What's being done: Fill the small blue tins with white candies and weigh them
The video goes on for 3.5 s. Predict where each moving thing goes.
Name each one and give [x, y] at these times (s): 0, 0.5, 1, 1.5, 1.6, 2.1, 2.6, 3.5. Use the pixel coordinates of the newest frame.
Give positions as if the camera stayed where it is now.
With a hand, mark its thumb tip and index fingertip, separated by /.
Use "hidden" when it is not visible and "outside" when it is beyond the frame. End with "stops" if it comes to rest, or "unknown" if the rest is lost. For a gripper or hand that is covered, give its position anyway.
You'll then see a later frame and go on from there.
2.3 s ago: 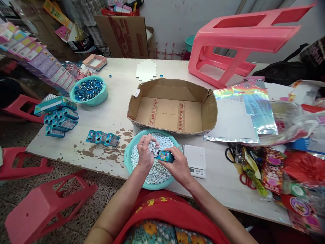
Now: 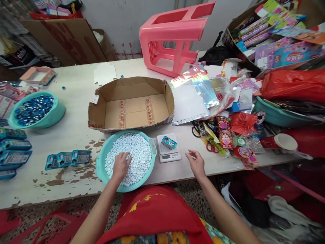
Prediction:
small blue tin: [169, 142] [169, 142] [159, 145] [144, 152] [144, 152] [146, 152] [169, 143] [171, 145]
handful of white candies: hidden [117, 160] [121, 151] [127, 147] [128, 147] [133, 145] hidden hidden
left hand: [131, 158]/[131, 154] [117, 152]/[118, 154] [114, 139]/[120, 147] [118, 136]/[126, 144] [118, 136]/[127, 143] [126, 134]/[133, 141] [128, 151]/[125, 149] [126, 158]/[124, 158]
right hand: [187, 153]/[188, 151] [183, 149]/[184, 146] [157, 150]/[158, 141] [140, 156]/[140, 149] [140, 156]/[140, 149] [143, 155]/[141, 148] [169, 146]/[171, 141] [194, 160]/[194, 157]

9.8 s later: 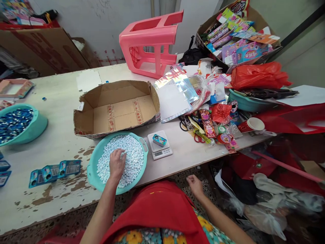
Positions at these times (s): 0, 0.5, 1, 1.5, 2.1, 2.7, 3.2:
small blue tin: [159, 140] [159, 140] [140, 149] [152, 145] [160, 141] stops
left hand: [125, 153]/[126, 152] [127, 155]/[128, 155] [121, 144]/[130, 142] [121, 153]/[120, 149] [122, 156]/[123, 155] [135, 150]/[133, 147] [135, 145]/[136, 141]
right hand: [187, 174]/[187, 175] [160, 147]/[164, 139] [143, 154]/[144, 148] [154, 149]/[156, 143] [162, 146]/[166, 138] [184, 153]/[185, 151] [192, 156]/[192, 154]

